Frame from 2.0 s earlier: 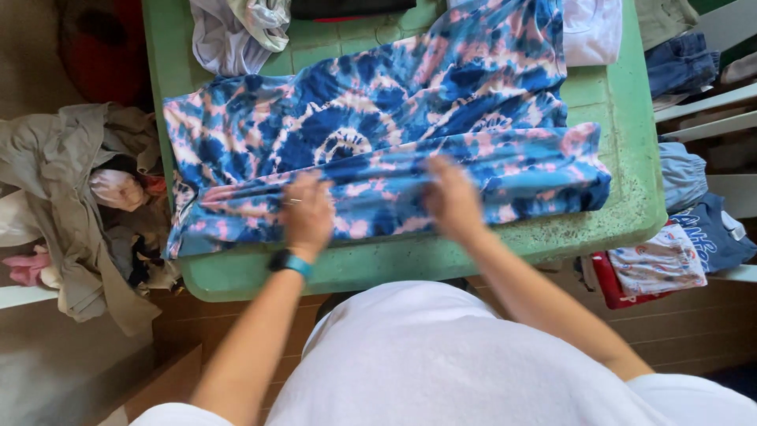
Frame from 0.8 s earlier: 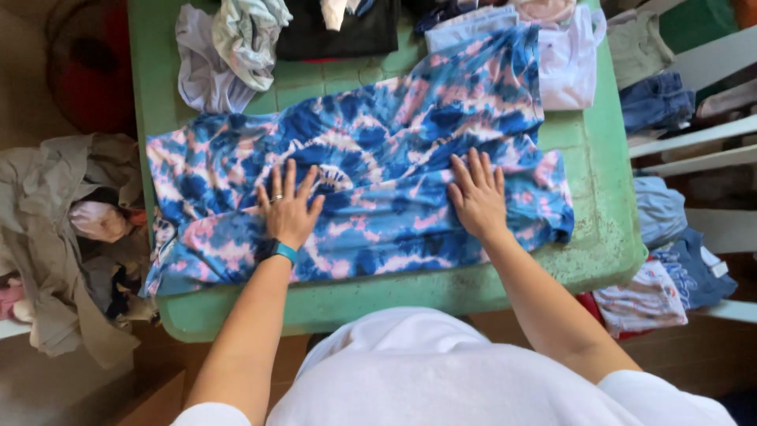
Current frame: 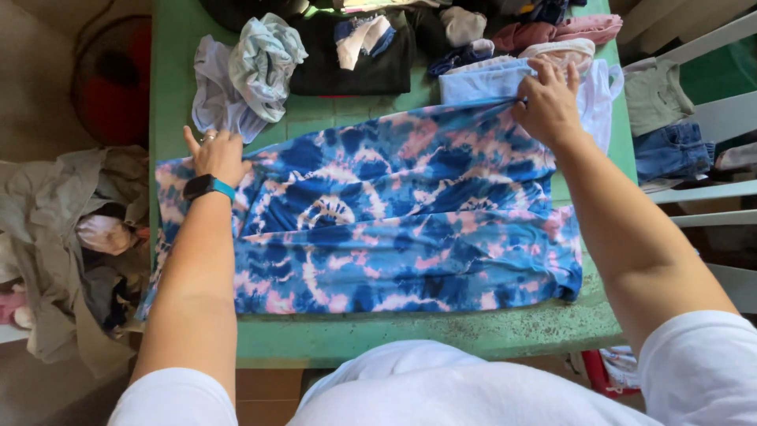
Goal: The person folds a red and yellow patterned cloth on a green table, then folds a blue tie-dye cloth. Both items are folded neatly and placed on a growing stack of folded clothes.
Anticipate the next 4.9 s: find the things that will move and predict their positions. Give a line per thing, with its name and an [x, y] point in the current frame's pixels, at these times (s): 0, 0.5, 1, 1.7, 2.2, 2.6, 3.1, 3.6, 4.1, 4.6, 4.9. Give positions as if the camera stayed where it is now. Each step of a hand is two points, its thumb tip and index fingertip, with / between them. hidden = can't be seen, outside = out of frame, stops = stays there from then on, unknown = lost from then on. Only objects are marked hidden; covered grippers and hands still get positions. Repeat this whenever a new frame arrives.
blue and pink tie-dye garment: [373, 219] [387, 236] [393, 249] [386, 245] [367, 240] [375, 243] [377, 240] [378, 224] [378, 232] [383, 251] [379, 246]
left hand: [247, 161]/[238, 146] [232, 216]/[225, 205] [218, 216]/[182, 210] [110, 261]/[120, 258] [212, 228]/[188, 225] [182, 235]/[167, 231] [224, 210]/[221, 210] [217, 218]/[204, 224] [222, 268]/[216, 259] [235, 237]/[195, 240] [218, 234]/[179, 249]
right hand: [519, 102]/[525, 93] [591, 169]/[591, 160] [479, 230]/[490, 209] [470, 231]/[488, 204] [553, 195]/[585, 190] [589, 208]/[605, 203] [552, 171]/[560, 162] [543, 173]/[549, 162] [486, 270]/[489, 260] [549, 221]/[578, 210] [558, 210]/[576, 208]

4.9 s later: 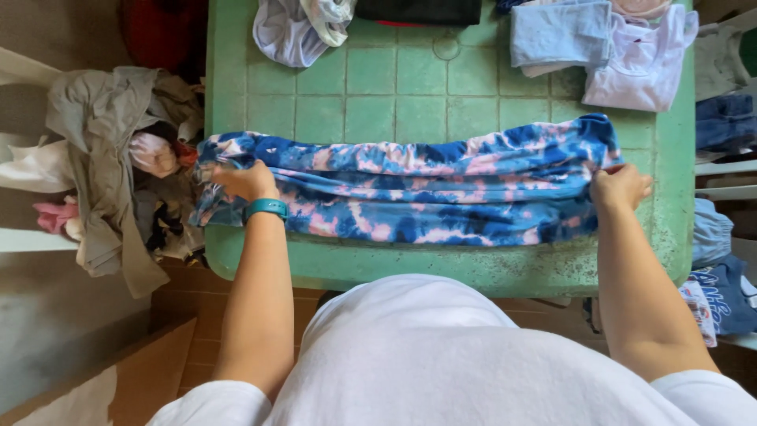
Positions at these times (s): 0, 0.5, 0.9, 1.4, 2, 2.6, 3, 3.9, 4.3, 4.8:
blue and pink tie-dye garment: [414, 189] [424, 189] [428, 168] [433, 155] [431, 120] [431, 118] [417, 146] [406, 151] stops
left hand: [256, 162]/[217, 172] [238, 105]/[232, 113] [250, 87]/[247, 90] [267, 91]/[263, 77] [232, 10]/[227, 2] [230, 29]/[223, 19] [230, 159]/[227, 152] [290, 133]/[277, 104] [294, 126]/[276, 99] [346, 142]/[335, 110]
right hand: [597, 170]/[616, 170] [643, 137]/[646, 146] [658, 74]/[641, 76] [650, 42]/[643, 48] outside [695, 5]/[689, 1] [643, 155]/[642, 152] [599, 116]/[614, 106] [626, 99]/[625, 105] [591, 159]/[617, 162]

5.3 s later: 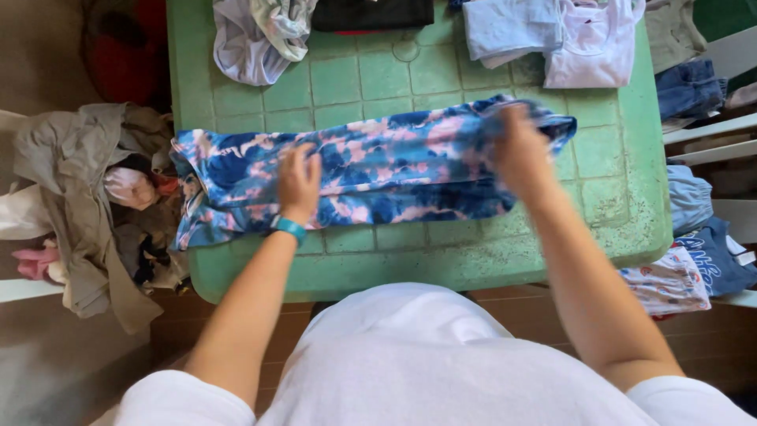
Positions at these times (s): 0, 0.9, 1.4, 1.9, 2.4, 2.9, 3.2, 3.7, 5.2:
blue and pink tie-dye garment: [367, 172] [350, 172] [390, 169] [357, 161] [357, 160] [364, 167] [364, 159] [368, 157] [381, 172]
left hand: [315, 156]/[310, 147] [449, 149]/[458, 129] [422, 154]/[414, 131] [488, 122]/[487, 120] [445, 122]/[455, 129] [496, 112]/[501, 122] [502, 158]/[502, 129] [512, 127]/[511, 137] [500, 217]/[515, 188]
right hand: [495, 141]/[499, 123] [519, 171]/[522, 148] [589, 171]/[610, 165] [498, 163]/[498, 152] [521, 143]/[539, 117] [609, 116]/[610, 106] [553, 155]/[553, 138] [607, 107]/[612, 101] [562, 115]/[565, 122]

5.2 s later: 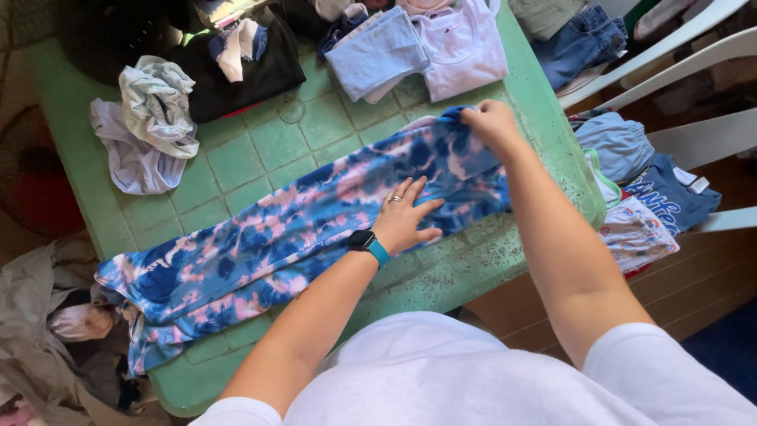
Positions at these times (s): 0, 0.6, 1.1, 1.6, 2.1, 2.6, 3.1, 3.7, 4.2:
blue and pink tie-dye garment: [313, 231] [317, 222] [312, 219] [268, 232] [260, 243] [262, 252] [260, 261] [242, 271] [338, 243]
left hand: [437, 235]/[442, 202] [431, 199]/[431, 173] [414, 180]/[407, 138] [322, 178]/[331, 176] [320, 205]/[307, 204] [328, 235]/[288, 216] [297, 237]/[296, 231] [246, 255]/[226, 247] [249, 259]/[220, 238]
right hand: [463, 115]/[470, 119] [481, 85]/[483, 82] [473, 143]/[500, 118] [353, 220]/[338, 194] [381, 213]/[380, 196] [381, 193]/[397, 171] [353, 206]/[360, 188] [308, 246]/[321, 234] [403, 210]/[406, 200]

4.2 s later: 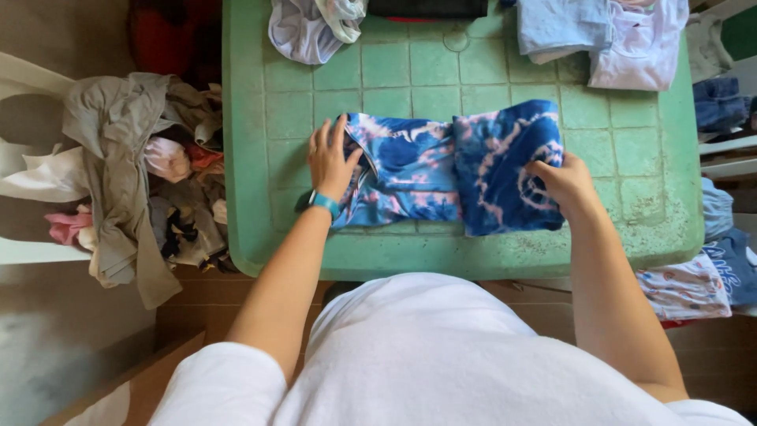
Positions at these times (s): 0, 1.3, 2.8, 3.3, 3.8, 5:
blue and pink tie-dye garment: [450, 172] [375, 156] [397, 185] [416, 178] outside outside
left hand: [355, 150]/[344, 117] [307, 116]/[332, 123] [353, 107]/[344, 103] [391, 168]/[385, 163] outside outside
right hand: [532, 166]/[535, 160] [392, 150]/[403, 132] [438, 184]/[453, 154] [447, 177]/[450, 174] outside outside

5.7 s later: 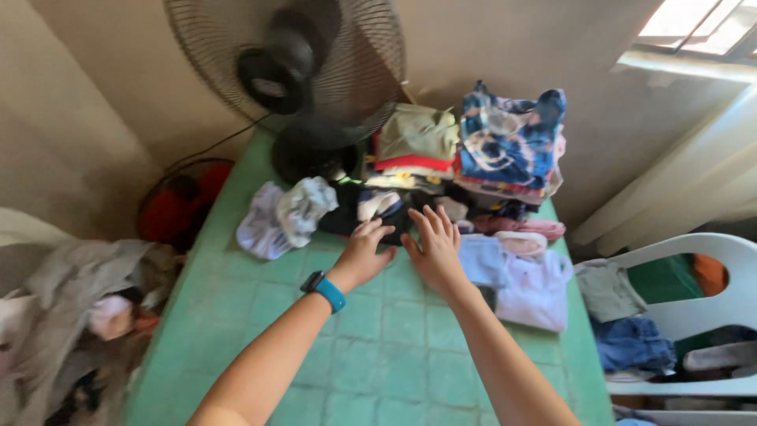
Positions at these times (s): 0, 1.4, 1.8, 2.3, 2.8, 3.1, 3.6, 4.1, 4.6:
khaki gray garment: [65, 302] [65, 302] [65, 302] [42, 313] [47, 300] outside outside outside outside
small pale pink cloth: [110, 316] [110, 316] [110, 316] [69, 364] [83, 370] [83, 370] [83, 370] [83, 370] hidden
small bright pink cloth: [145, 321] [145, 321] [145, 321] [145, 321] [145, 321] [145, 321] [145, 321] [154, 292] [40, 369]
left hand: [396, 251]/[392, 227] [90, 420]/[86, 395] [85, 393]/[83, 379] [48, 395]/[45, 355] outside outside outside [60, 365]/[59, 348] [47, 361]/[53, 356]
right hand: [404, 238]/[415, 211] [108, 421]/[109, 383] [142, 368]/[142, 350] [90, 383]/[106, 381] [150, 335]/[165, 316] [99, 306]/[124, 265] outside/[3, 371] [153, 293]/[164, 276] [88, 362]/[87, 362]

